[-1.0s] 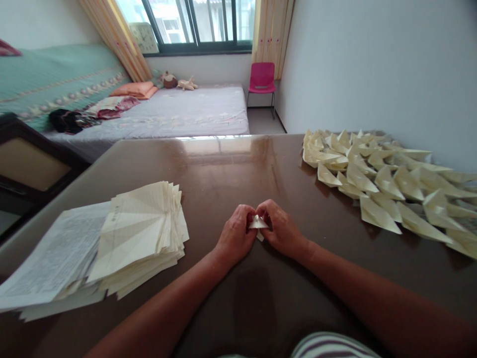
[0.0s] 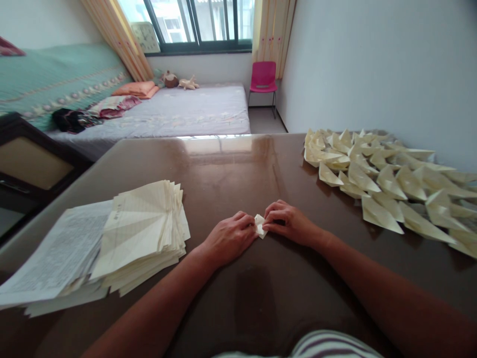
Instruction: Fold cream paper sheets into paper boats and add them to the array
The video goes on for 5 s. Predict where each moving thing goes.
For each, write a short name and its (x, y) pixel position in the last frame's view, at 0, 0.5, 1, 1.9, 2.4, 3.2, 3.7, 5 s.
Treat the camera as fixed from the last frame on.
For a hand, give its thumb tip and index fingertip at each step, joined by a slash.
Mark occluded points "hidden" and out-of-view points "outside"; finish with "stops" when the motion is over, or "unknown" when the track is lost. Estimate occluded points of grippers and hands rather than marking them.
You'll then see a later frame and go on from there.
cream folded paper boat: (259, 226) (261, 225) (261, 226) (260, 224) (260, 223) (259, 224) (260, 226) (256, 202)
left hand: (258, 234)/(256, 237) (259, 241)/(261, 234) (261, 244)/(263, 232) (262, 246)/(263, 231) (263, 240)/(262, 239) (258, 229)/(260, 212) (259, 226)/(261, 221) (238, 203)/(237, 205)
right hand: (266, 228)/(266, 228) (265, 228)/(257, 221) (268, 227)/(254, 219) (270, 223)/(269, 228) (264, 226)/(259, 221) (265, 222)/(264, 225) (264, 226)/(260, 224) (276, 200)/(275, 200)

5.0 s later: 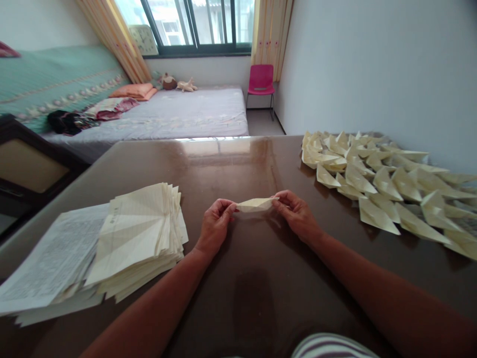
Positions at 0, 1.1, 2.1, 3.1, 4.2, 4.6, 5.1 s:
cream folded paper boat: (254, 205) (257, 216) (261, 221) stops
left hand: (237, 206)/(236, 208) (253, 220)/(250, 222) (260, 232)/(257, 234) (252, 231)/(252, 221) (254, 231)/(258, 231) (253, 233)/(255, 213) (258, 240)/(255, 213)
right hand: (274, 202)/(274, 202) (263, 224)/(264, 215) (262, 227)/(263, 226) (264, 223)/(262, 217) (266, 216)/(266, 217) (276, 200)/(272, 203) (291, 188)/(284, 191)

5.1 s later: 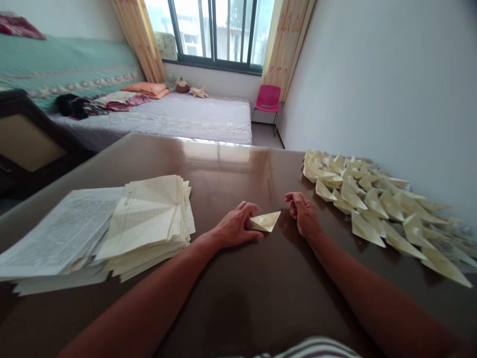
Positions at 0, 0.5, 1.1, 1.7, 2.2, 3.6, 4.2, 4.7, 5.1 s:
cream folded paper boat: (265, 221) (262, 221) (363, 187) (368, 168) hidden hidden hidden hidden hidden
cream paper sheet: (143, 213) (143, 213) (143, 213) (143, 213) (143, 213) (145, 213) (252, 214) (257, 232) (259, 228)
left hand: (261, 238)/(260, 214) (258, 235)/(260, 209) (256, 222)/(257, 210) (257, 219)/(256, 214) (255, 226)/(254, 222) (146, 220)/(144, 218) (247, 236)/(255, 229) (244, 288)/(258, 239) (250, 249)/(251, 246)
right hand: (294, 195)/(287, 198) (268, 226)/(264, 221) (359, 189)/(357, 195) (367, 167)/(370, 163) (281, 209)/(283, 211) (285, 211)/(286, 213) (261, 240)/(259, 211) (278, 243)/(266, 244) (281, 240)/(276, 242)

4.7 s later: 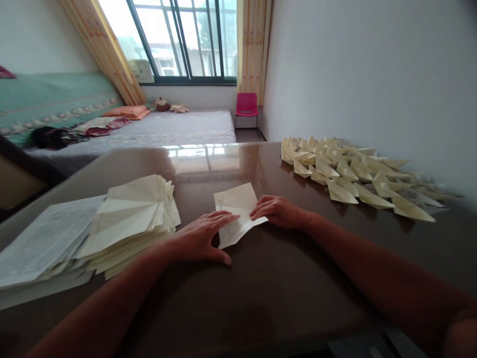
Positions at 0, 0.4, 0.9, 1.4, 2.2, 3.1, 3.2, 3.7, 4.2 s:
cream paper sheet: (238, 212) (241, 209) (237, 206) (240, 206) (239, 204) (235, 202) (236, 202) (235, 200) (241, 204)
left hand: (229, 263)/(240, 217) (232, 227)/(235, 226) (225, 212)/(230, 203) (227, 219)/(238, 212) (233, 229)/(244, 219) (227, 223)/(233, 216) (232, 223)/(233, 215) (235, 221)/(234, 213) (233, 219)/(236, 217)
right hand: (259, 217)/(249, 221) (260, 213)/(259, 219) (255, 203)/(249, 201) (255, 204)/(249, 204) (246, 243)/(242, 215) (260, 210)/(252, 204) (262, 209)/(255, 207) (259, 204)/(260, 205) (248, 229)/(239, 223)

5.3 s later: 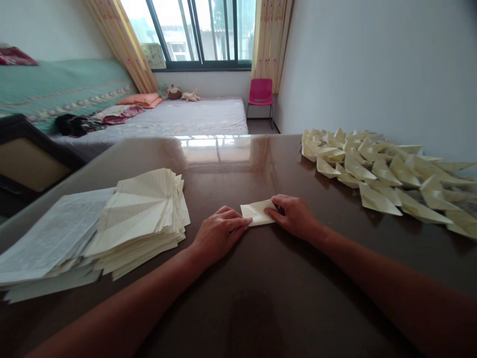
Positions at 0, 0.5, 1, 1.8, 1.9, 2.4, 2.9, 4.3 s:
left hand: (248, 227)/(255, 222) (248, 228)/(253, 223) (248, 228)/(252, 223) (255, 243)/(262, 224) (255, 243)/(262, 223) (252, 243)/(258, 222) (249, 242)/(252, 228) (250, 216)/(254, 204)
right hand: (268, 209)/(278, 215) (267, 209)/(276, 214) (266, 209)/(276, 213) (269, 208)/(265, 200) (269, 208)/(265, 199) (258, 274)/(259, 216) (265, 259)/(269, 211) (275, 207)/(279, 177)

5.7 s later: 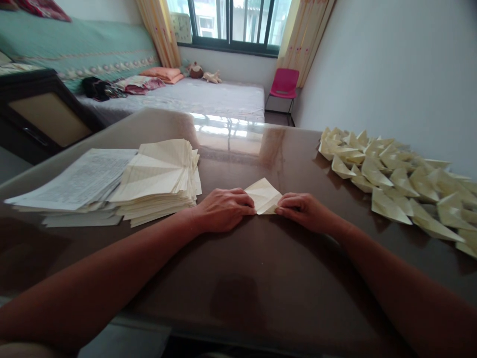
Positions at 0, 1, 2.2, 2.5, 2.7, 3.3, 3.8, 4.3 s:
left hand: (245, 213)/(259, 216) (250, 216)/(261, 214) (261, 220)/(269, 214) (261, 220)/(269, 213) (260, 220)/(271, 213) (259, 220)/(267, 214) (244, 200)/(256, 194) (251, 211)/(263, 209)
right hand: (278, 212)/(280, 220) (275, 207)/(280, 210) (276, 206)/(279, 206) (288, 224)/(272, 211) (289, 232)/(274, 214) (286, 220)/(272, 205) (277, 214)/(273, 211) (283, 206)/(271, 203)

